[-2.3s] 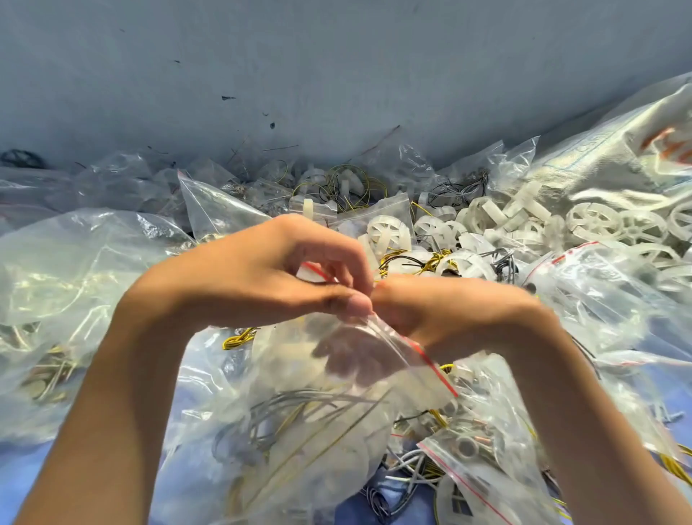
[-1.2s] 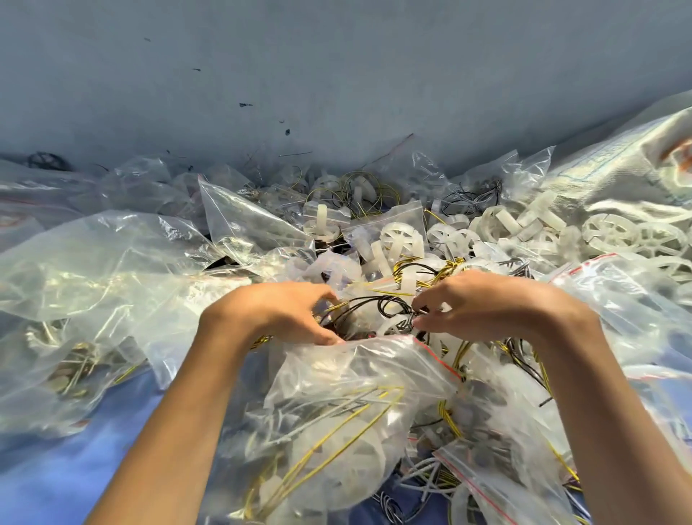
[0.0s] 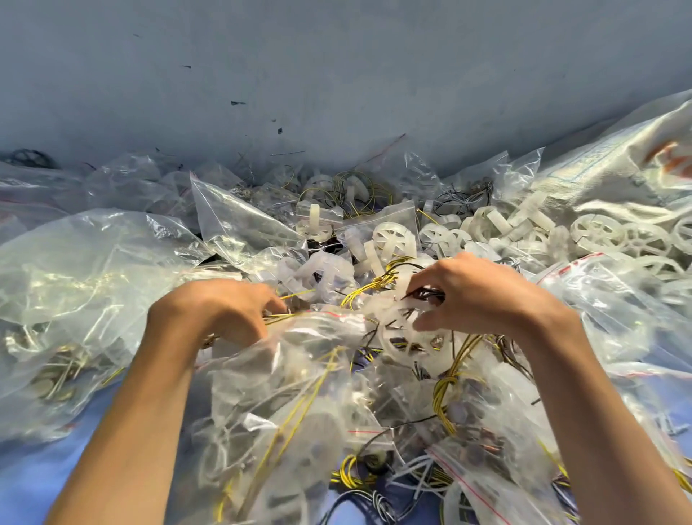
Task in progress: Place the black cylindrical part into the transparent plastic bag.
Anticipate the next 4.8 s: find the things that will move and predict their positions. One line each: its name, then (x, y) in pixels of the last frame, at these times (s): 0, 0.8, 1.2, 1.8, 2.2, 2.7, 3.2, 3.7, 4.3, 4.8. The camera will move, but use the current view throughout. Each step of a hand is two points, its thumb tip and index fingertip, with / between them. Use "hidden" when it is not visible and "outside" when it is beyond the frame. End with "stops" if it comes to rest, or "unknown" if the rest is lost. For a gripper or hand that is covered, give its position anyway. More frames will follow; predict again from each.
large clear zip bag with parts: (283, 417) (279, 416) (312, 430) (301, 421) (314, 421) (315, 420) (313, 422) (306, 419) (306, 419) (312, 424)
black cylindrical part: hidden hidden hidden hidden hidden hidden hidden (389, 265) (400, 268) (421, 261)
black cable bundle: (427, 294) (443, 275) (461, 264) (431, 303) (427, 331) stops
white plastic spoked wheel: (411, 323) (427, 310) (437, 296) (407, 326) hidden hidden hidden hidden hidden hidden
left hand: (276, 357)/(288, 331) (301, 341)/(326, 309) (326, 377)/(352, 351) (336, 371)/(302, 342) (349, 383)/(356, 301) (346, 375)/(327, 336) (350, 385)/(320, 361) (386, 332)/(414, 290) (335, 354)/(336, 357) (393, 366)/(356, 385)
right hand: (405, 318)/(392, 288) (427, 296)/(431, 276) (438, 287)/(450, 277) (405, 330)/(403, 314) (393, 324)/(387, 319) (393, 322)/(385, 315) (392, 322)/(385, 313) (382, 281)/(368, 260) (398, 291)/(378, 255) (416, 283)/(396, 241)

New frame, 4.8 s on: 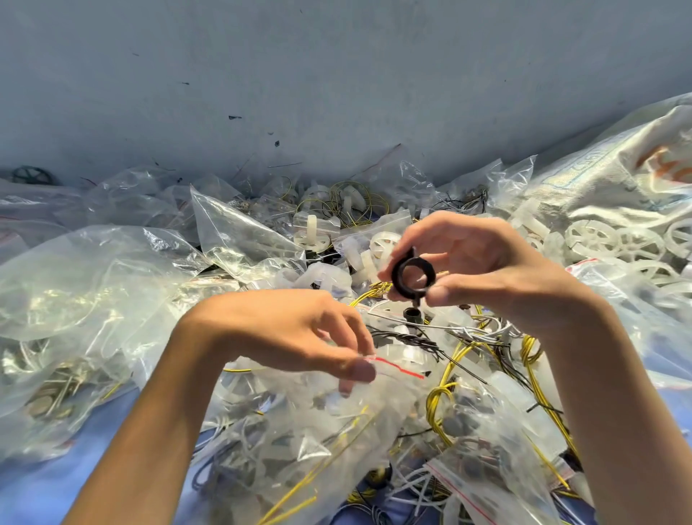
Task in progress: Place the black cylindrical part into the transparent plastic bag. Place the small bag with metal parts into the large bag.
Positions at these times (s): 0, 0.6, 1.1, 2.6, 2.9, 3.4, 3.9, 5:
large clear zip bag with parts: (308, 438) (298, 434) (316, 394) (306, 392) (312, 407) (316, 415) stops
small bag with metal parts: (476, 424) (476, 424) (476, 424) (476, 424) (476, 424) (487, 433) (415, 272) (437, 261)
left hand: (388, 378)/(352, 397) (411, 359)/(405, 364) (376, 255)/(356, 265) (362, 252)/(344, 264) (416, 296)/(413, 276) (480, 403)/(476, 399) (398, 233)/(377, 240) (403, 262)/(406, 271)
right hand: (407, 297)/(387, 255) (361, 330)/(353, 300) (388, 263)/(378, 336) (374, 351)/(397, 351) (406, 321)/(416, 323) (420, 297)/(421, 300) (437, 251)/(390, 236) (413, 196)/(435, 171)

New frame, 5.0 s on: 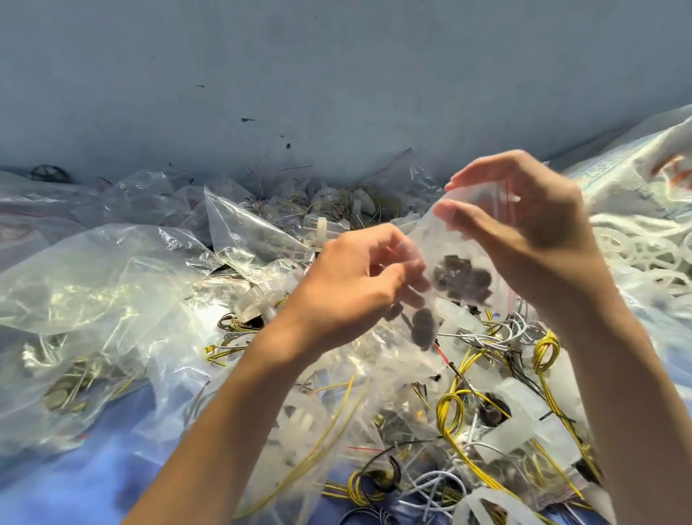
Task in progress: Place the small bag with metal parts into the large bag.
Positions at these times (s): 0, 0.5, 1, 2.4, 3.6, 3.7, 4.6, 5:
small bag with metal parts: (454, 265) (414, 256) (436, 257) (457, 294) (404, 298) (403, 299) (409, 319) (434, 265)
left hand: (417, 266)/(421, 275) (387, 239)/(396, 242) (438, 256)/(431, 264) (446, 209)/(453, 207) (396, 189)/(387, 194) (392, 192)/(387, 195) (403, 224)/(414, 237) (437, 284)/(428, 289)
right hand: (429, 200)/(452, 176) (416, 272)/(418, 281) (457, 195)/(476, 204) (480, 204)/(505, 216) (413, 247)/(442, 241) (396, 265)/(422, 236) (402, 269)/(426, 277) (444, 193)/(459, 213)

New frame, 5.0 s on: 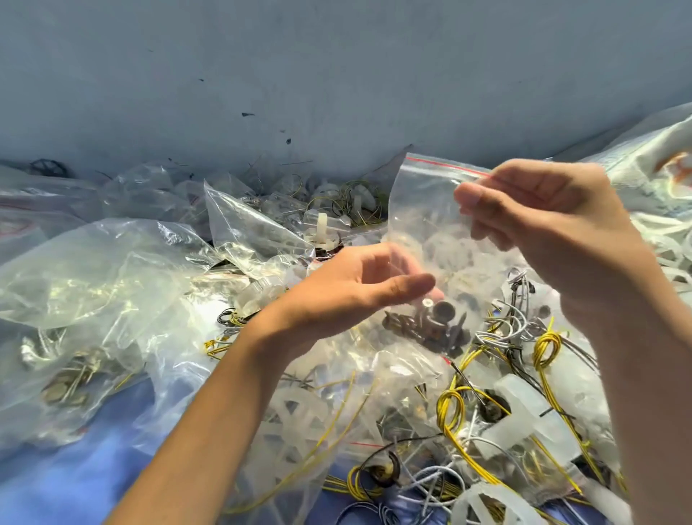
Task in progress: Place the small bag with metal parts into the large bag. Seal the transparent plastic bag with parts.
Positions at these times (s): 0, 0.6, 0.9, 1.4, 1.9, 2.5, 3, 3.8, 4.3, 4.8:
large clear zip bag with parts: (319, 401) (319, 401) (319, 401) (319, 401) (319, 401) (319, 401) (319, 401) (341, 378) (354, 393) (367, 409)
small bag with metal parts: (435, 260) (385, 240) (393, 213) (406, 263) (413, 227) (409, 235) (407, 239) (403, 335) (360, 388) (322, 435)
left hand: (438, 280)/(428, 285) (357, 194)/(370, 221) (364, 188)/(322, 151) (382, 217)/(361, 165) (423, 255)/(418, 238) (399, 241)/(396, 215) (387, 242)/(380, 232) (417, 245)/(409, 252) unknown
right hand: (446, 188)/(460, 208) (407, 264)/(392, 207) (411, 260)/(413, 192) (412, 234)/(412, 235) (404, 235)/(422, 176) (401, 232)/(407, 223) (396, 280)/(393, 227) (410, 329)/(388, 320) unknown

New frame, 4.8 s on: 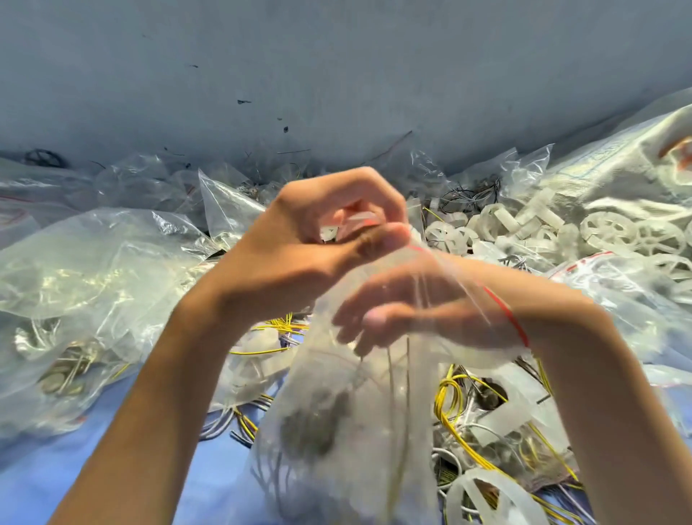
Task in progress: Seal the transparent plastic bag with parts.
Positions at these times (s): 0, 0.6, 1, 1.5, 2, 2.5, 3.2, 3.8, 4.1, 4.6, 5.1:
large clear zip bag with parts: (357, 395) (344, 357) (344, 359) (330, 353) (324, 353) (316, 350) (322, 356) stops
left hand: (418, 229)/(410, 235) (313, 188)/(303, 213) (306, 207)/(294, 243) (265, 196)/(273, 210) (262, 207)/(261, 231) (256, 212)/(254, 228) (251, 217)/(258, 226) (281, 228)/(291, 236) (282, 232)/(288, 238) (286, 233)/(298, 238) (311, 235)/(315, 241)
right hand: (352, 329)/(337, 329) (425, 230)/(426, 254) (433, 237)/(435, 256) (429, 235)/(417, 215) (415, 233)/(419, 266) (411, 244)/(419, 271) (406, 235)/(407, 260) (394, 240)/(396, 265) (396, 246)/(400, 268) (397, 251)/(397, 270) (390, 254)/(387, 271)

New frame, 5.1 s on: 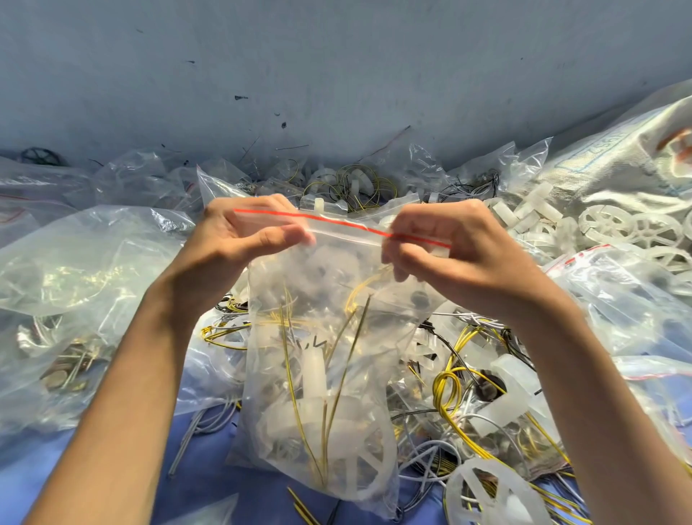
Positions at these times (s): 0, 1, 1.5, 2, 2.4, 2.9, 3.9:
large clear zip bag with parts: (324, 355) (327, 364) (329, 367) (329, 368) (328, 369) (327, 367) (311, 352)
left hand: (311, 231)/(314, 237) (348, 255)/(352, 244) (368, 250)/(374, 240) (352, 253)/(360, 251) (345, 252)/(347, 256) (305, 242)/(313, 242) (353, 249)/(351, 247)
right hand: (389, 250)/(386, 266) (372, 254)/(373, 271) (375, 252)/(376, 269) (367, 252)/(368, 266) (360, 252)/(365, 262) (377, 259)/(381, 266) (338, 259)/(352, 273)

